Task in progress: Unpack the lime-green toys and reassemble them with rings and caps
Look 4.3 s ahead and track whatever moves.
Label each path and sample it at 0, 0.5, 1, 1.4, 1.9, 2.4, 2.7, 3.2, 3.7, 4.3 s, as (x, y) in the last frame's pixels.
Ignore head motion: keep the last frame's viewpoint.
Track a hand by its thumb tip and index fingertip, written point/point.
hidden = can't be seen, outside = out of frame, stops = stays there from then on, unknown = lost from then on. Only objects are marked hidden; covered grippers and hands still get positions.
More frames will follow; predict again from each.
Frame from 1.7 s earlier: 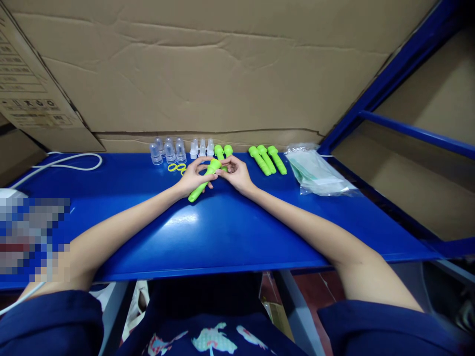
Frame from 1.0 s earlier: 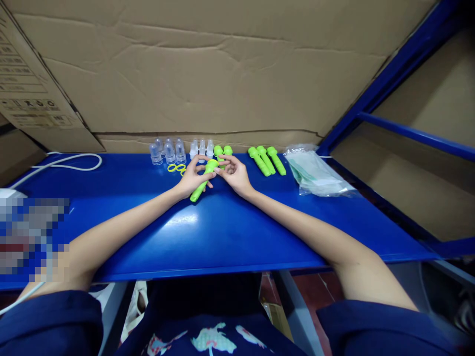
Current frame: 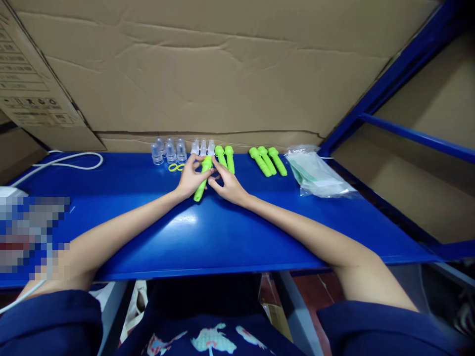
right hand: (209, 179)/(207, 155) (213, 176)/(209, 157) (214, 176)/(212, 151) (213, 178)/(214, 152) (214, 177)/(215, 153) (216, 172)/(219, 159) (213, 176)/(217, 167) (213, 179)/(213, 159) (212, 181)/(211, 163) (209, 176)/(216, 163)

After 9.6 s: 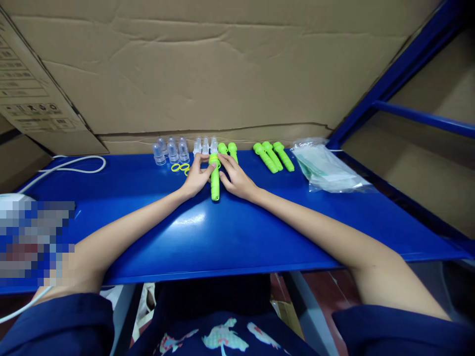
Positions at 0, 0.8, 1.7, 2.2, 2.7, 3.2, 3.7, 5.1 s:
right hand: (220, 172)/(214, 154) (223, 170)/(218, 158) (221, 174)/(219, 162) stops

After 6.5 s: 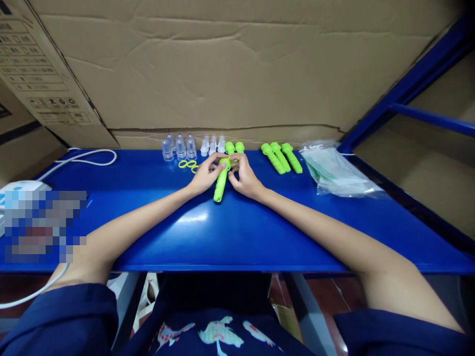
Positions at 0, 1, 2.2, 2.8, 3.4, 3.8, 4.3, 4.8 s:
left hand: (229, 164)/(229, 159) (232, 166)/(221, 160) (223, 158)/(216, 159) (225, 159)/(217, 161) (229, 161)/(220, 160) (225, 161)/(215, 161) (226, 160)/(218, 161) (226, 158)/(219, 163)
right hand: (227, 173)/(229, 161) (228, 172)/(231, 163) (229, 175)/(223, 162) (227, 176)/(225, 164) (231, 172)/(229, 166) (228, 174)/(224, 165) (227, 173)/(224, 166) (226, 177)/(223, 170)

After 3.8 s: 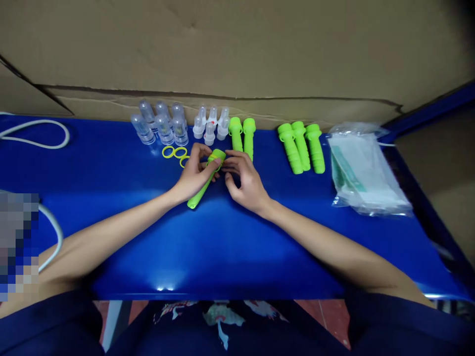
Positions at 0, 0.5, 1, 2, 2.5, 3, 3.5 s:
lime-green toy handle: (207, 178) (209, 178) (206, 183) (207, 175) (206, 173) (213, 176) (220, 179)
left hand: (224, 158)/(210, 155) (225, 157)/(214, 153) (226, 157)/(216, 159) (217, 151)/(212, 155) (208, 146)/(208, 147) (219, 149)/(221, 152) (221, 154)/(220, 148)
right hand: (226, 174)/(222, 163) (225, 174)/(222, 164) (223, 183)/(220, 171) (226, 182)/(220, 168) (220, 186)/(215, 156) (219, 187)/(216, 153) (214, 196)/(218, 151)

